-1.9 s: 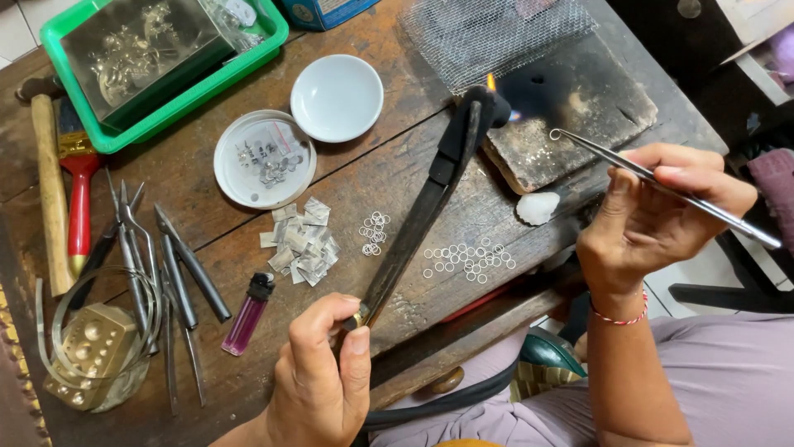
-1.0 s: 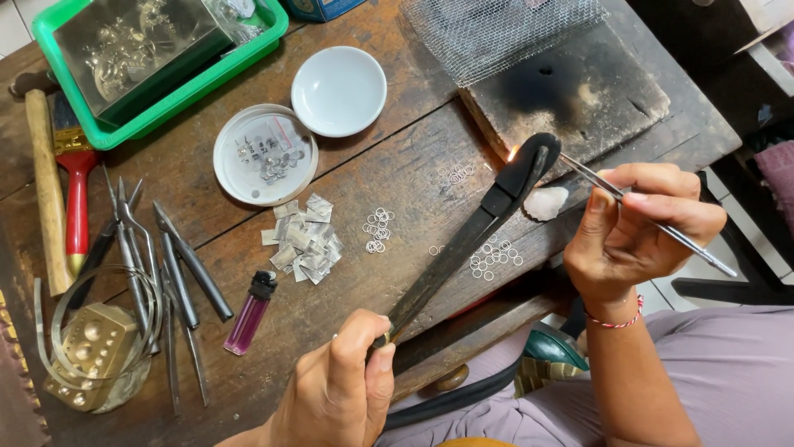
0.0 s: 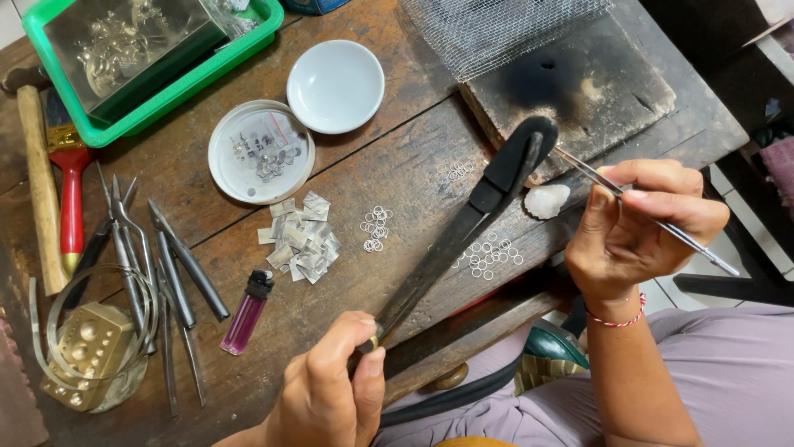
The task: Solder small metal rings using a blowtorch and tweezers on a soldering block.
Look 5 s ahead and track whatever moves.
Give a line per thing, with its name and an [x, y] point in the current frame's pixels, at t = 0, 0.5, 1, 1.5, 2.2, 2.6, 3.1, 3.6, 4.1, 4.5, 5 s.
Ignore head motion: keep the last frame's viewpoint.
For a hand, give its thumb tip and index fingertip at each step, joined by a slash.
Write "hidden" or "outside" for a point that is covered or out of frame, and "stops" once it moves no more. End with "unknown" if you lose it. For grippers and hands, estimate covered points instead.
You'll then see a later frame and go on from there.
black blowtorch: [454, 236] [456, 240] [456, 240] [401, 205] [416, 194] [419, 192] [424, 198] [434, 225] [438, 233] [414, 221] [416, 221]
long steel tweezers: [648, 211] [643, 212] [642, 212] [618, 215] [605, 245] [584, 269] [635, 201] [646, 172] [639, 183] [674, 205] [673, 238]
small silver ring: hidden hidden hidden hidden hidden [485, 235] [521, 163] [527, 137] [530, 134] [559, 158] [562, 183]
left hand: [375, 361]/[359, 322] [378, 358]/[365, 320] [380, 355]/[369, 318] [344, 344]/[318, 308] [349, 329]/[331, 293] [352, 327]/[334, 291] [353, 337]/[334, 298] [358, 349]/[344, 310] [364, 349]/[349, 312] [351, 343]/[334, 308] [355, 341]/[338, 305]
right hand: [603, 185]/[639, 203] [598, 185]/[634, 203] [599, 184]/[635, 203] [575, 190]/[610, 205] [557, 228]/[590, 237] [539, 249]/[573, 259] [599, 174]/[638, 195] [609, 157]/[640, 164] [601, 161]/[634, 175] [642, 184]/[699, 201] [635, 218]/[676, 233]

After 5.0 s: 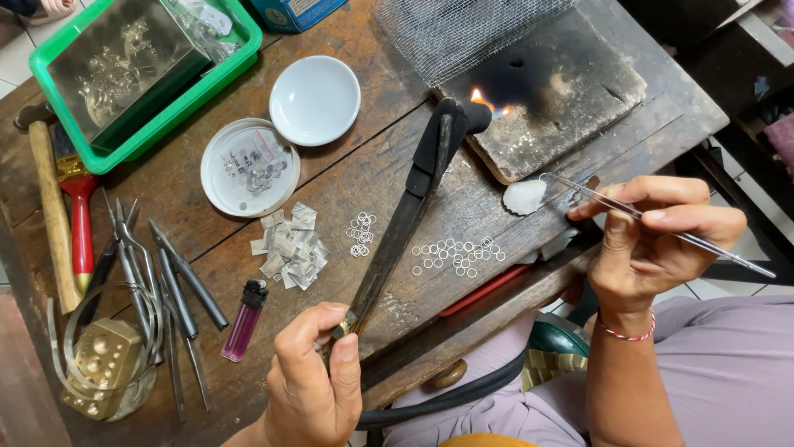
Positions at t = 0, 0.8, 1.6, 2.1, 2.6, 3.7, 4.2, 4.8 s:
black blowtorch: [402, 223] [399, 218] [446, 236] [449, 237] [446, 235] [427, 232] [407, 191] [403, 187]
long steel tweezers: [660, 225] [666, 171] [628, 188] [629, 190] [627, 189] [620, 184] [525, 197] [598, 236]
small silver ring: [543, 176] [540, 130] hidden hidden hidden hidden hidden hidden
left hand: [347, 346]/[329, 311] [344, 346]/[321, 310] [365, 353]/[359, 316] [364, 355]/[356, 317] [369, 349]/[358, 314] [358, 353]/[340, 320] [340, 339]/[317, 304] [339, 331]/[316, 295]
right hand: [620, 207]/[663, 220] [627, 146]/[675, 169] [583, 169]/[621, 178] [578, 170]/[618, 180] [578, 171]/[620, 181] [577, 167]/[615, 177] [478, 172]/[487, 185] [549, 225]/[590, 227]

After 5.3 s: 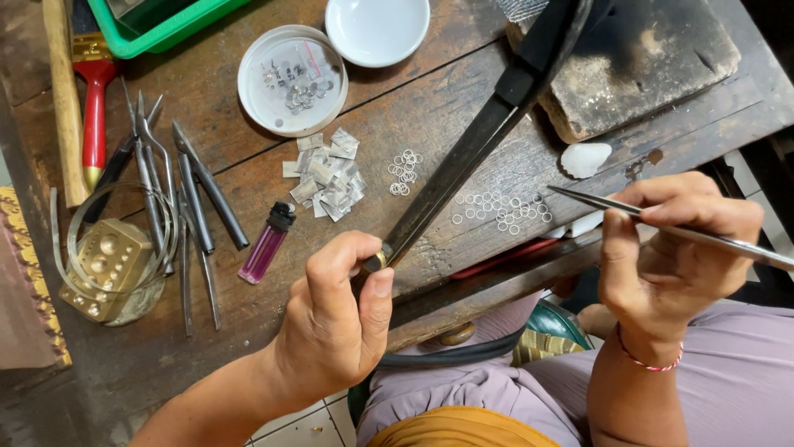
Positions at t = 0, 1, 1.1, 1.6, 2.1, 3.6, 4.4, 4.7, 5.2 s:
black blowtorch: [474, 139] [479, 185] [481, 194] [473, 186] [458, 177] [454, 184] [479, 199] [483, 201] [450, 172]
long steel tweezers: [670, 225] [740, 129] [739, 127] [729, 133] [730, 148] [725, 135] [706, 161] [708, 161] [714, 224]
small silver ring: [543, 190] [604, 82] [600, 83] [598, 86] [603, 86] [584, 97] hidden hidden [637, 145]
left hand: [380, 281]/[363, 242] [388, 306]/[372, 268] [394, 309]/[383, 268] [387, 308]/[373, 271] [383, 303]/[367, 267] [378, 312]/[359, 273] [390, 315]/[376, 274] [394, 313]/[383, 273] [377, 301]/[359, 263]
right hand: [614, 204]/[666, 216] [695, 112]/[747, 118] [690, 109]/[736, 119] [685, 114]/[739, 124] [685, 119]/[731, 139] [678, 116]/[730, 125] [664, 135]/[715, 153] [663, 134]/[713, 151] [702, 204]/[734, 233]

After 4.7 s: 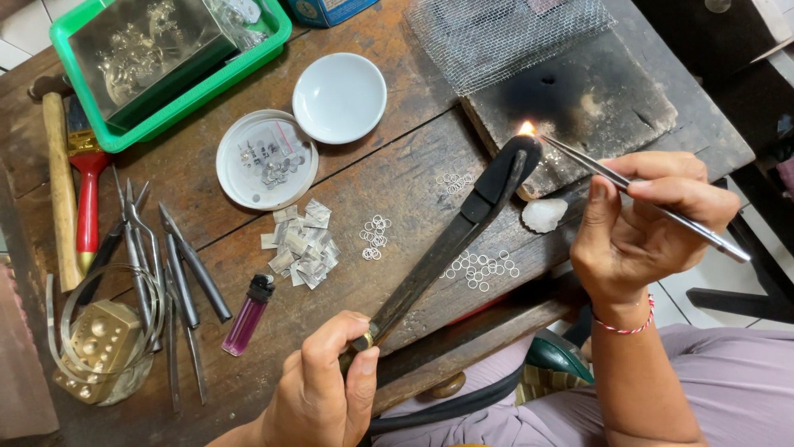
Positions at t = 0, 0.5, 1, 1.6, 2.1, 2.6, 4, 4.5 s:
black blowtorch: [447, 243] [414, 218] [415, 220] [434, 228] [447, 236] [460, 242] [460, 239] [426, 223]
long steel tweezers: [645, 197] [661, 256] [649, 267] [696, 195] [666, 177] [659, 224] [646, 220] [645, 225]
small silver ring: hidden [581, 184] [566, 192] [571, 154] [548, 143] [563, 156] hidden [556, 159]
left hand: [368, 359]/[355, 320] [351, 348]/[332, 312] [353, 347]/[333, 307] [360, 352]/[343, 315] [364, 357]/[348, 320] [377, 356]/[364, 321] [377, 353]/[367, 319] [358, 352]/[338, 315]
right hand: [603, 173]/[648, 189] [647, 237]/[680, 263] [619, 247]/[654, 262] [664, 171]/[712, 192] [620, 159]/[661, 168] [623, 196]/[661, 220] [614, 199]/[649, 220] [610, 199]/[647, 221]

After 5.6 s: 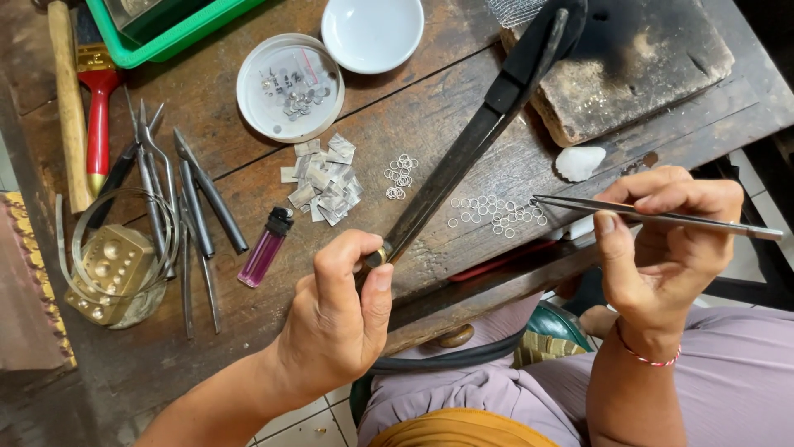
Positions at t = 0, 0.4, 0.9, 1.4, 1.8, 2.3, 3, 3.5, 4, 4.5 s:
black blowtorch: [471, 144] [466, 157] [477, 194] [475, 193] [463, 184] [468, 187] [467, 186] [467, 182] [463, 177] [468, 173]
long steel tweezers: [658, 217] [711, 171] [711, 138] [712, 141] [709, 147] [706, 148] [708, 140] [715, 227] [682, 164] [718, 223]
small silver ring: [533, 201] [565, 141] [572, 126] [578, 111] [584, 99] hidden hidden [619, 143] [589, 91] [631, 142]
left hand: [382, 278]/[369, 239] [380, 293]/[364, 250] [388, 304]/[379, 267] [388, 303]/[378, 266] [382, 301]/[367, 263] [384, 303]/[372, 262] [381, 305]/[368, 267] [386, 300]/[367, 258] [382, 300]/[365, 259] [387, 294]/[370, 252]
right hand: [608, 205]/[654, 209] [663, 146]/[722, 165] [670, 119]/[713, 132] [670, 121]/[711, 133] [667, 125]/[714, 140] [663, 128]/[710, 140] [667, 120]/[711, 133] [689, 201]/[731, 229] [650, 139]/[688, 159] [699, 196]/[725, 225]

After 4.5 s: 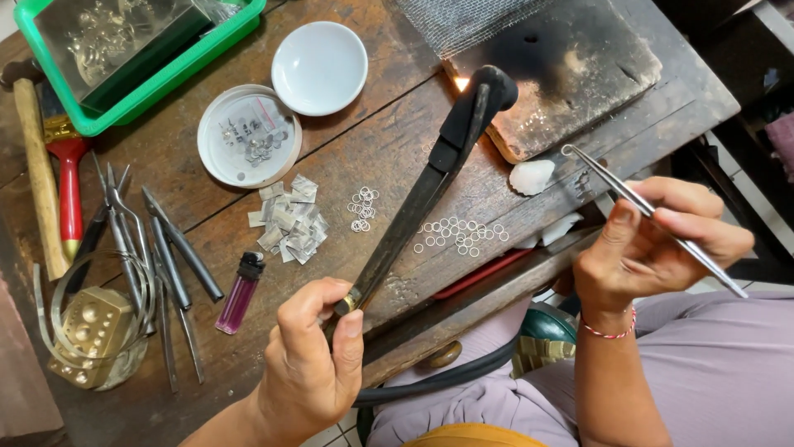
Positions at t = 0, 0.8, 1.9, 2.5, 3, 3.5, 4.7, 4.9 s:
black blowtorch: [419, 196] [394, 199] [459, 218] [454, 219] [434, 209] [447, 213] [407, 175] [400, 174]
long steel tweezers: [659, 221] [658, 221] [640, 192] [636, 191] [620, 185] [622, 186] [614, 233] [612, 235]
left hand: [353, 325]/[332, 286] [334, 335]/[309, 299] [371, 341]/[357, 309] [370, 338]/[355, 307] [360, 338]/[340, 301] [369, 337]/[354, 303] [340, 324]/[315, 285] [340, 318]/[317, 281]
right hand: [637, 196]/[667, 221] [626, 195]/[665, 217] [599, 165]/[639, 180] [596, 165]/[635, 180] [588, 163]/[624, 179] [586, 165]/[623, 179] [583, 224]/[629, 230] [574, 228]/[616, 228]

